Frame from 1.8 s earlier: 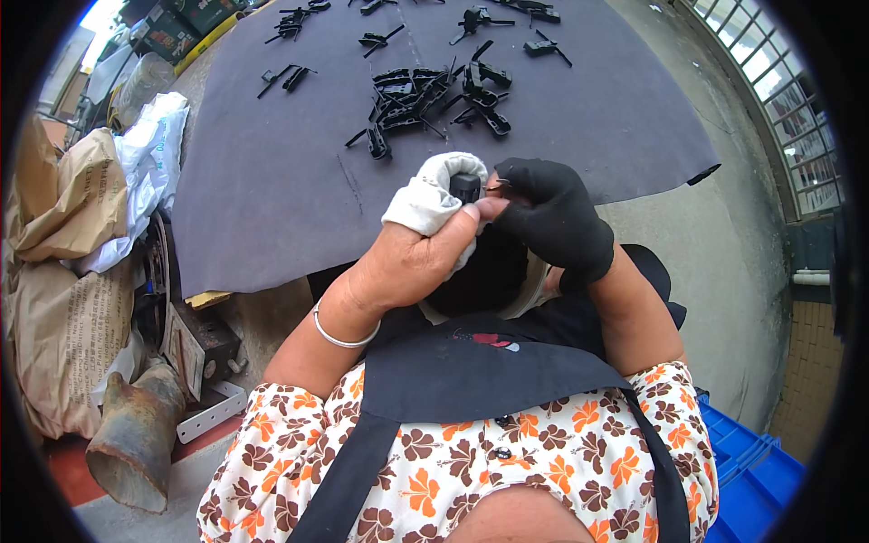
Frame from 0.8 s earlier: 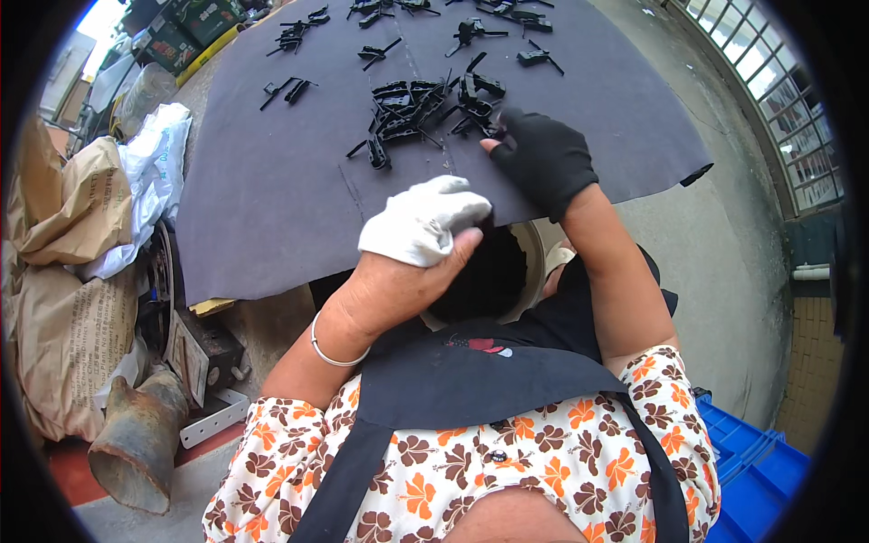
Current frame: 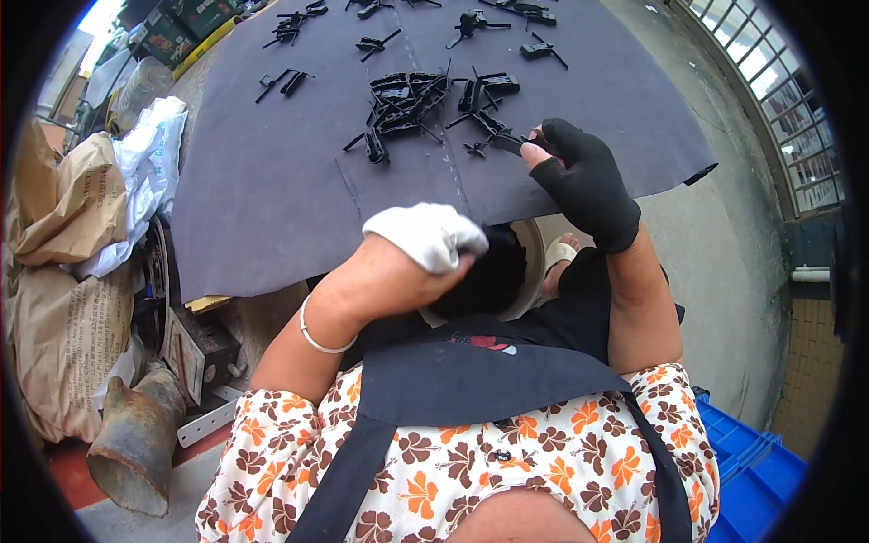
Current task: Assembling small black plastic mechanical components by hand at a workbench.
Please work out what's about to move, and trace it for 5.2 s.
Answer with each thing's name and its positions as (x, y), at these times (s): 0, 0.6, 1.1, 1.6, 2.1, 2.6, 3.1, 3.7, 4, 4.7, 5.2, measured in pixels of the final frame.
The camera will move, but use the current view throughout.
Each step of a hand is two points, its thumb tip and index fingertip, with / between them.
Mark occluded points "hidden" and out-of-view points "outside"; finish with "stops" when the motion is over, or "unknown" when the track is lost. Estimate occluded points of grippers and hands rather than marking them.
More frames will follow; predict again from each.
black plastic part: (508, 141) (510, 136) (457, 211) (475, 170) (461, 187) (428, 171) (451, 191) (447, 197) hidden hidden hidden
black plastic part: (490, 125) (490, 125) (490, 125) (490, 125) (490, 125) (490, 125) (490, 125) (490, 125) (493, 142) (489, 192) (471, 179)
thin metal trimming blade: hidden hidden hidden hidden (476, 176) (481, 202) (479, 193) hidden hidden hidden (496, 216)
left hand: (462, 241)/(470, 236) (436, 170)/(443, 163) (315, 255)/(320, 219) (477, 185)/(473, 157) (462, 200)/(464, 172) (445, 186)/(444, 154) (466, 206)/(472, 180) (462, 218)/(465, 196) (447, 209)/(457, 181) (483, 217)/(490, 172) (465, 191)/(468, 165)
right hand: (525, 153)/(533, 145) (524, 147)/(533, 135) (472, 221)/(477, 200) (472, 220)/(480, 195) (474, 191)/(469, 194) (482, 207)/(475, 193) (478, 206)/(479, 201) (474, 177)/(482, 178) (495, 162)/(510, 138) (498, 207)/(503, 188) (469, 212)/(484, 197)

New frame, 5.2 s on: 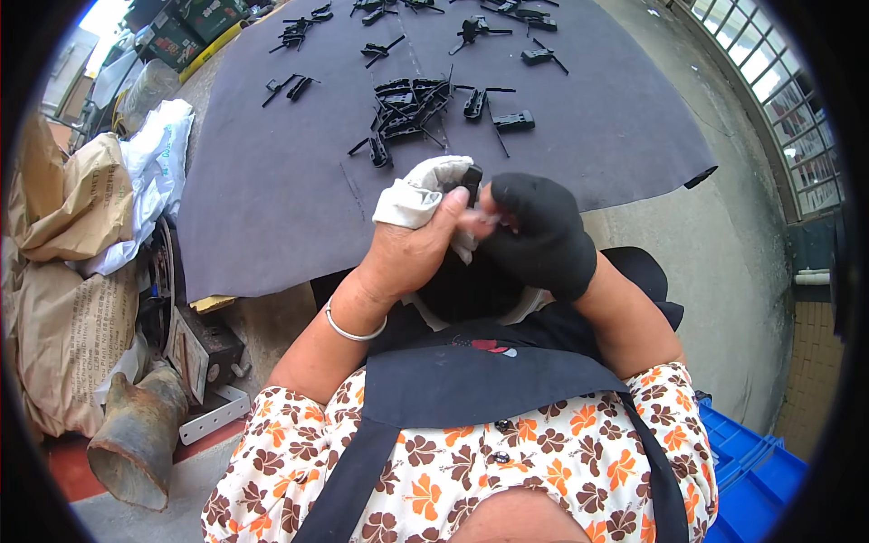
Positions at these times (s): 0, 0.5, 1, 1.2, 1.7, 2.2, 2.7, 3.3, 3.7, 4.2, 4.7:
black plastic part: (470, 183) (463, 187) (438, 173) (432, 175) (438, 178) (456, 187) (452, 206) hidden hidden hidden hidden
black plastic part: (513, 121) (513, 121) (513, 121) (513, 121) (513, 121) (513, 121) (513, 121) (452, 166) (473, 181) (465, 184) (444, 177)
thin metal trimming blade: (494, 219) (477, 178) (493, 188) (497, 192) (493, 207) (479, 188) (474, 191) (489, 191) (500, 191) (481, 176) (490, 191)
left hand: (464, 195)/(467, 169) (464, 203)/(464, 174) (453, 193)/(441, 159) (442, 184)/(438, 147) (440, 190)/(452, 156) (470, 208)/(477, 181) (459, 223)/(467, 195) (419, 163)/(438, 156) (467, 202)/(471, 171) (468, 203)/(468, 179) (458, 196)/(449, 171)
right hand: (468, 215)/(483, 200) (475, 193)/(466, 190) (480, 200)/(480, 189) (489, 202)/(487, 185) (493, 218)/(487, 214) (480, 195)/(478, 204) (478, 194)/(482, 199) (491, 200)/(494, 190) (481, 199)/(495, 186) (479, 189)/(476, 192) (483, 198)/(480, 196)

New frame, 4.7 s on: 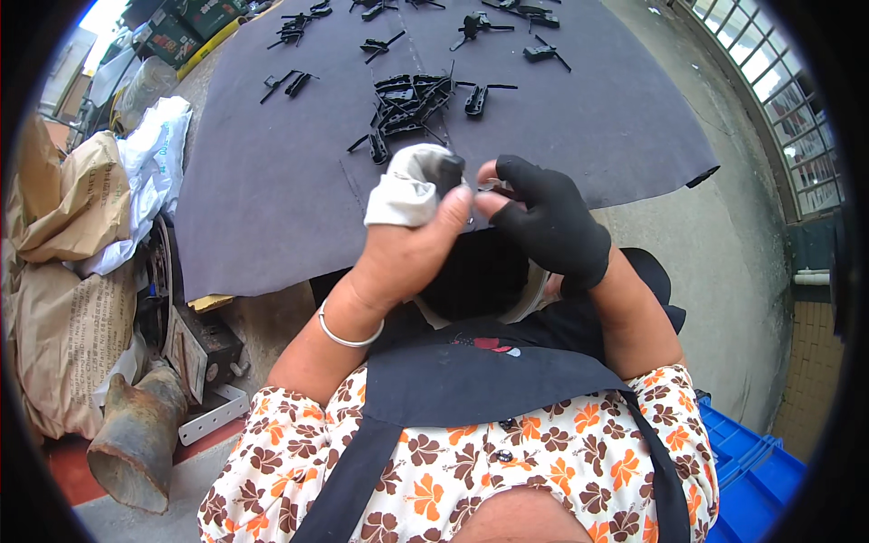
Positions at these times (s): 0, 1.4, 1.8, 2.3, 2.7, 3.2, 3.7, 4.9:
black plastic part: (377, 148) (381, 159) (422, 155) (474, 179) (466, 189) (441, 175) (462, 196) hidden
black plastic part: hidden hidden (405, 108) (405, 108) (405, 108) (405, 108) (405, 108) (431, 104)
thin metal trimming blade: (494, 189) (498, 181) (481, 226) (494, 183) (480, 177) (487, 209) (491, 196) (492, 186)
left hand: (463, 193)/(454, 168) (356, 157)/(388, 131) (428, 172)/(420, 131) (469, 205)/(472, 169) (470, 205)/(469, 176) (455, 191)/(445, 159) (471, 209)/(480, 180) (431, 119)/(433, 93)
right hand: (487, 196)/(485, 193) (497, 190)/(509, 202) (462, 226)/(473, 208) (477, 194)/(486, 188) (478, 191)/(479, 199) (484, 213)/(482, 200) (485, 214)/(484, 196) (482, 199)/(497, 193)

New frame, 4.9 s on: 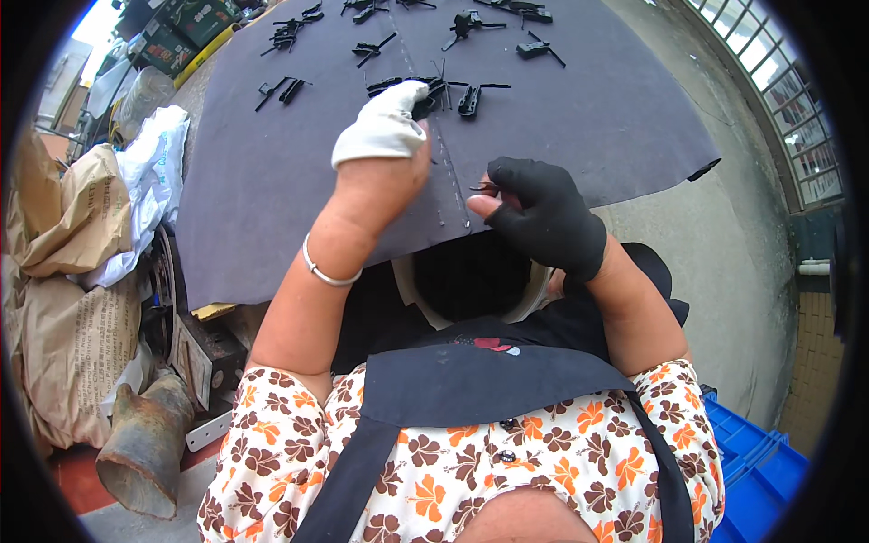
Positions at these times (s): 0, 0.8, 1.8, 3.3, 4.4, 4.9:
black plastic part: (421, 107) (465, 180) (466, 187) hidden hidden hidden
black plastic part: (390, 133) (390, 133) (390, 133) (418, 147) (466, 184) (431, 166)
thin metal trimming blade: (486, 189) (484, 169) (482, 182) (482, 204) (488, 172) (491, 197)
left hand: (423, 122)/(424, 96) (469, 195)/(468, 166) (471, 205)/(479, 187) (418, 163)/(419, 139) (470, 197)/(463, 162) (439, 177)/(443, 142)
right hand: (477, 202)/(492, 195) (483, 186)/(479, 189) (482, 193)/(478, 196) (467, 222)/(473, 196) (482, 188)/(467, 191) (491, 205)/(489, 190)

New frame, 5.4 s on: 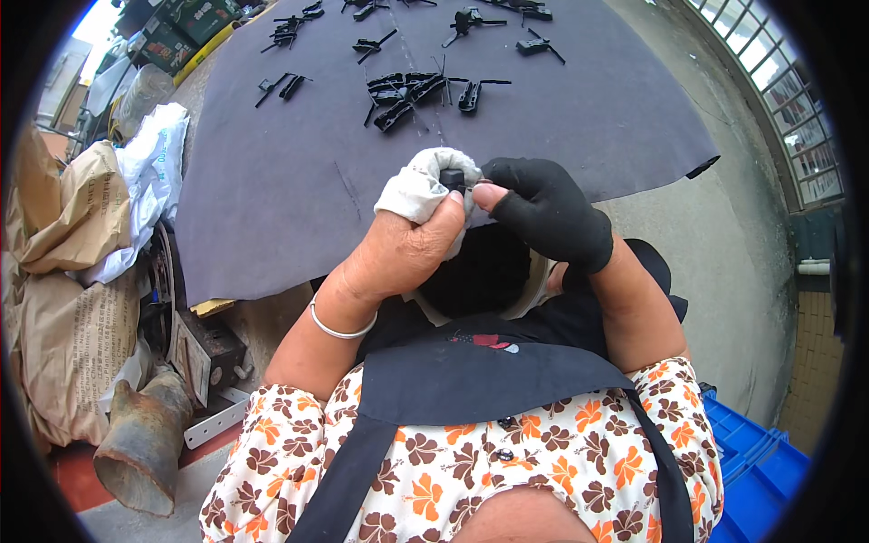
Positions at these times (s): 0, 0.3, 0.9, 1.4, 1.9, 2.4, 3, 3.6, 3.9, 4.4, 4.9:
black plastic part: (452, 181) (460, 183) (456, 185) (455, 224) hidden hidden hidden hidden hidden hidden hidden
black plastic part: (392, 117) (392, 117) (392, 117) (392, 117) (417, 128) (466, 171) (466, 176) (468, 188) (470, 170) (446, 161) (458, 182)
thin metal trimming blade: (482, 182) (485, 180) (481, 195) (477, 208) (499, 178) (494, 178) (488, 178) (491, 173) (489, 172) (499, 174) (492, 178)
left hand: (464, 198)/(475, 178) (472, 204)/(482, 185) (465, 203)/(474, 181) (467, 235)/(455, 201) (406, 138)/(402, 130) (470, 205)/(442, 159) (468, 195)/(470, 170) (478, 195)/(473, 165) (472, 190)/(472, 168) (457, 180)/(449, 145) (468, 200)/(478, 173)
right hand: (478, 198)/(475, 196) (476, 195)/(471, 195) (475, 192)/(471, 196) (481, 210)/(489, 224) (483, 183)/(497, 174) (477, 198)/(477, 206) (477, 190)/(477, 189) (480, 178)/(484, 180) (482, 184)/(478, 193) (489, 185)/(486, 178) (483, 191)/(481, 181)

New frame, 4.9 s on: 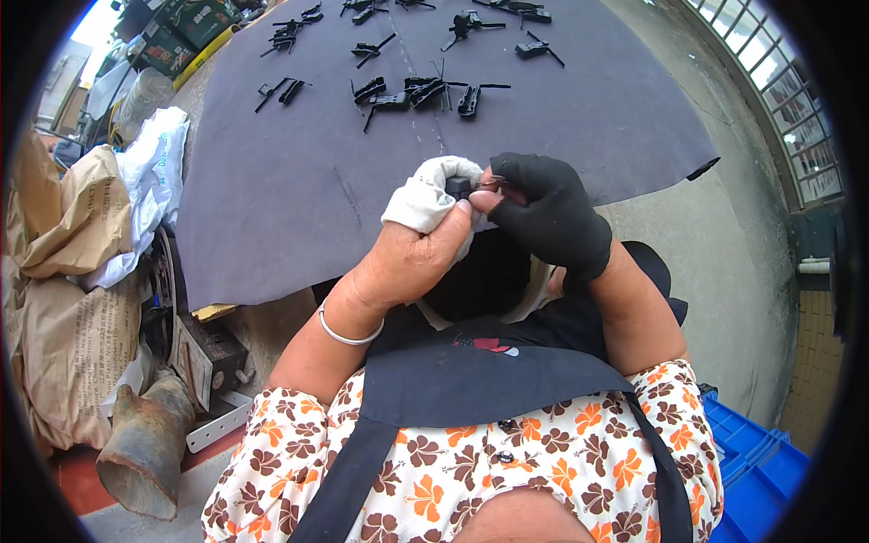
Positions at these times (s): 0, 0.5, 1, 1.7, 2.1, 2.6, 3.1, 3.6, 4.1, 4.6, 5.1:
black plastic part: (458, 189) (475, 218) hidden hidden hidden hidden hidden hidden hidden hidden hidden
black plastic part: (468, 102) (468, 102) (488, 101) (465, 172) (475, 170) (469, 182) (479, 202) (448, 175) (465, 190) (463, 190) hidden
thin metal trimming blade: (492, 183) (488, 208) (509, 155) (497, 174) (501, 197) (488, 176) (488, 189) (499, 174) (502, 182) (479, 187) (502, 164)
left hand: (467, 206)/(477, 179) (485, 233)/(482, 217) (473, 110)/(476, 95) (485, 182)/(471, 146) (486, 182)/(489, 155) (469, 199)/(480, 153) (472, 214)/(490, 170) (470, 195)/(473, 146) (471, 201)/(484, 171) (466, 213)/(473, 202) (421, 117)/(415, 94)
right hand: (483, 196)/(481, 187) (491, 211)/(488, 217) (502, 165)/(517, 169) (485, 182)/(486, 193) (481, 197)/(485, 188) (482, 187)/(473, 189) (478, 196)/(474, 214) (490, 192)/(490, 189) (483, 194)/(486, 182) (474, 199)/(468, 197) (502, 170)/(515, 195)

